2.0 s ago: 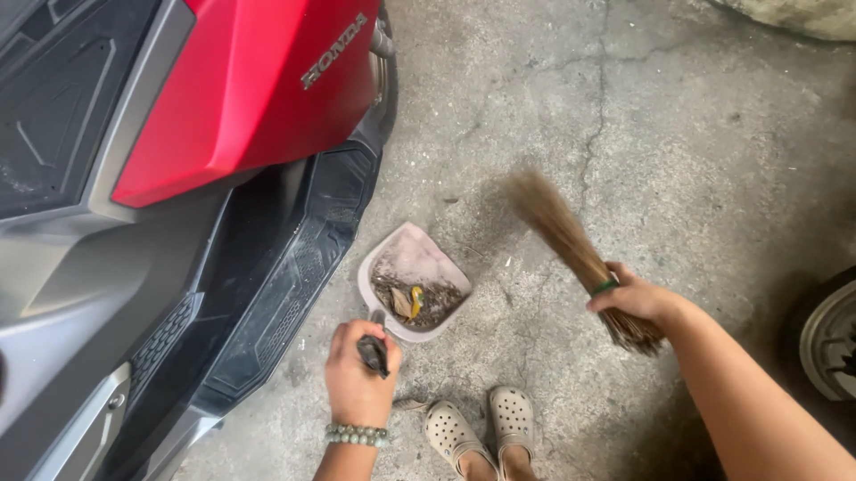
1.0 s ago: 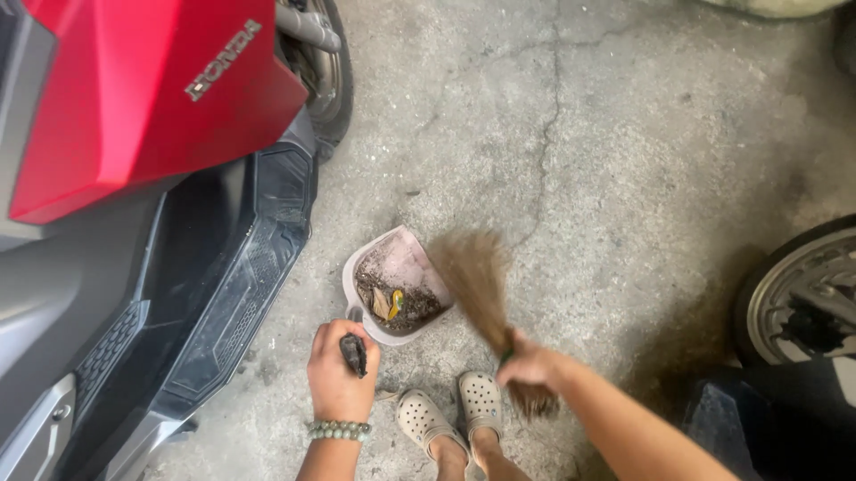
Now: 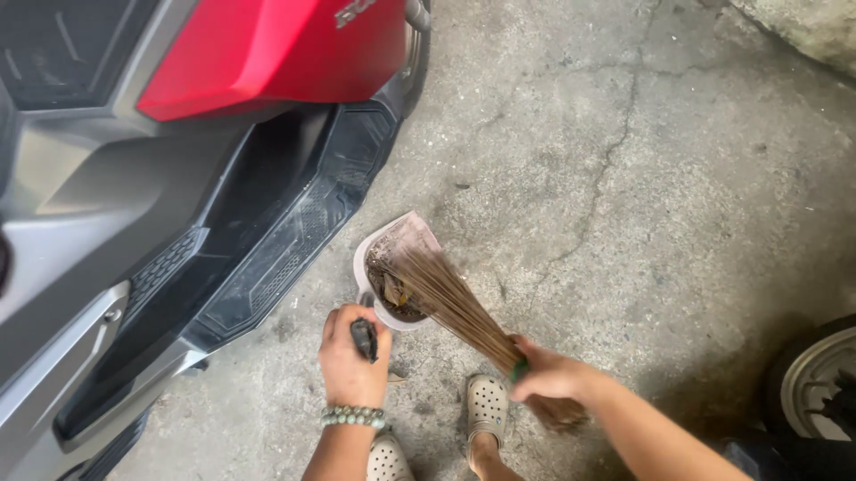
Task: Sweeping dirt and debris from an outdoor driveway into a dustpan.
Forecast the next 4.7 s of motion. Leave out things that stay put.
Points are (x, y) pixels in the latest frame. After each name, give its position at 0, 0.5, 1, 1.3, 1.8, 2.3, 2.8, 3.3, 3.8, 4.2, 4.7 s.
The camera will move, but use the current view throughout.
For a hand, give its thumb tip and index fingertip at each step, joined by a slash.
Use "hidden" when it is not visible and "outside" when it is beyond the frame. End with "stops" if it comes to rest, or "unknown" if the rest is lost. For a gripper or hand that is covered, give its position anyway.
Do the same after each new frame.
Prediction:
pink long-handled dustpan: (400, 273) (353, 295) (351, 313) (361, 329) (372, 330) (387, 326) (416, 330) (466, 335) (540, 342) (566, 366) (545, 363)
stick broom with green band: (481, 334) (494, 222) (492, 322) (514, 297) (547, 339) (483, 393) (533, 370) (633, 384) (576, 425) (715, 446) (588, 454)
left hand: (380, 323)/(367, 317) (303, 352)/(287, 350) (304, 364)/(289, 361) (323, 369)/(310, 366) (328, 375)/(316, 370) (359, 366)/(351, 360) (379, 375)/(373, 366) (418, 367)/(412, 358) (505, 373)/(504, 363) (515, 398)/(516, 387) (499, 396)/(498, 386)
right hand: (510, 405)/(504, 348) (479, 265)/(504, 231) (526, 389)/(509, 314) (504, 345)/(523, 305) (562, 421)/(562, 353) (510, 472)/(504, 393) (522, 430)/(545, 377) (623, 448)/(642, 391) outside/(591, 433) (687, 468)/(736, 467) outside/(607, 467)

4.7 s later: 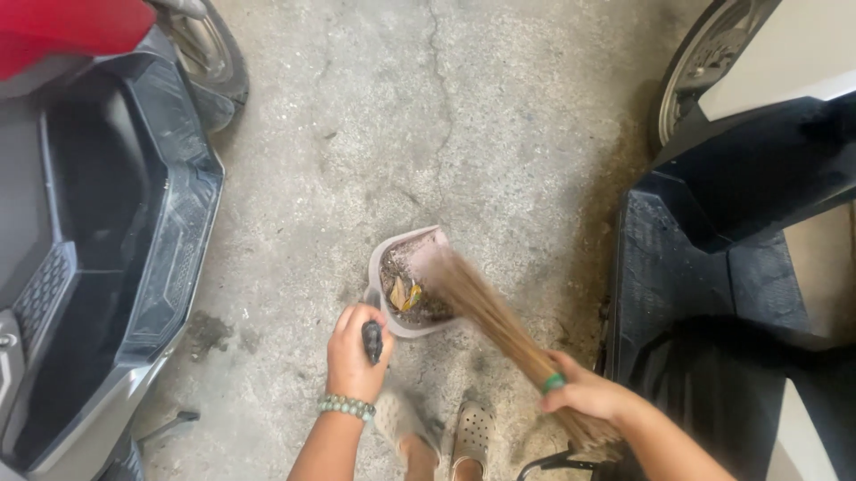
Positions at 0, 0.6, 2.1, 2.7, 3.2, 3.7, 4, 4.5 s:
pink long-handled dustpan: (412, 283) (402, 294) (321, 302) (288, 365) (254, 401) (201, 439) (207, 438) (337, 335)
stick broom with green band: (519, 349) (484, 358) (469, 278) (516, 290) (394, 395) (358, 414) (399, 414) (542, 377)
left hand: (385, 331)/(378, 323) (377, 334)/(369, 324) (288, 341)/(276, 334) (222, 437)/(206, 438) (208, 456)/(190, 455) outside outside (332, 381)/(321, 373)
right hand: (543, 406)/(545, 351) (489, 413)/(503, 361) (469, 337)/(484, 292) (513, 339)/(538, 300) (429, 459)/(416, 389) (373, 475)/(386, 405) outside/(424, 409) (524, 405)/(531, 413)

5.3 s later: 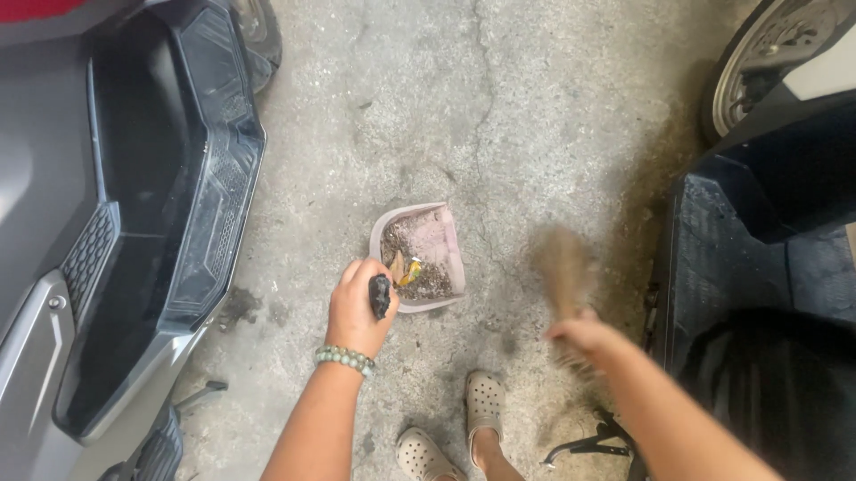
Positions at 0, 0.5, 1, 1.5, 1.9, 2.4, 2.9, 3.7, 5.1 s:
pink long-handled dustpan: (417, 258) (412, 236) (414, 186) (419, 97) (416, 59) (437, 26) (457, 13) (426, 12) outside
stick broom with green band: (570, 301) (603, 285) (488, 276) (633, 169) (496, 184) (609, 118) (588, 106) (545, 110) (489, 91)
left hand: (391, 288)/(385, 279) (379, 276)/(372, 265) (377, 210)/(371, 198) (381, 125)/(375, 111) (397, 83)/(391, 70) (408, 58)/(403, 44) (421, 49)/(417, 35) (387, 42)/(381, 30) outside
right hand: (542, 336)/(571, 320) (604, 335)/(619, 296) (496, 317)/(508, 277) (616, 189)/(647, 183) (518, 226)/(515, 192) (589, 138)/(605, 139) (597, 140)/(597, 116) (561, 140)/(555, 119) (494, 121)/(503, 100)

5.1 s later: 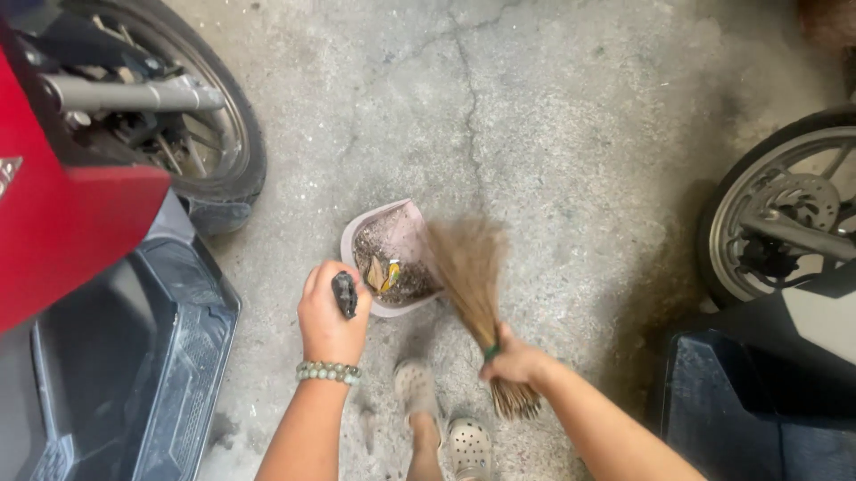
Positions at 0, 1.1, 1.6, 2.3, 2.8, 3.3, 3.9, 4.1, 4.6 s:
pink long-handled dustpan: (389, 259) (477, 47) outside outside outside outside outside (372, 5) (321, 40)
stick broom with green band: (484, 322) (611, 172) (570, 157) (617, 79) (648, 31) (511, 81) (516, 12) (469, 81) outside
left hand: (358, 286)/(350, 278) (437, 69)/(431, 53) (494, 19)/(492, 3) outside outside (415, 12)/(408, 1) (360, 37)/(351, 24) (355, 47)/(344, 34) (301, 90)/(286, 80)
right hand: (488, 373)/(502, 327) (614, 211)/(619, 187) (559, 187)/(576, 173) (601, 108)/(614, 103) (661, 62)/(662, 46) (541, 113)/(523, 85) (523, 49)/(533, 27) (509, 110)/(485, 80) (489, 27)/(502, 5)

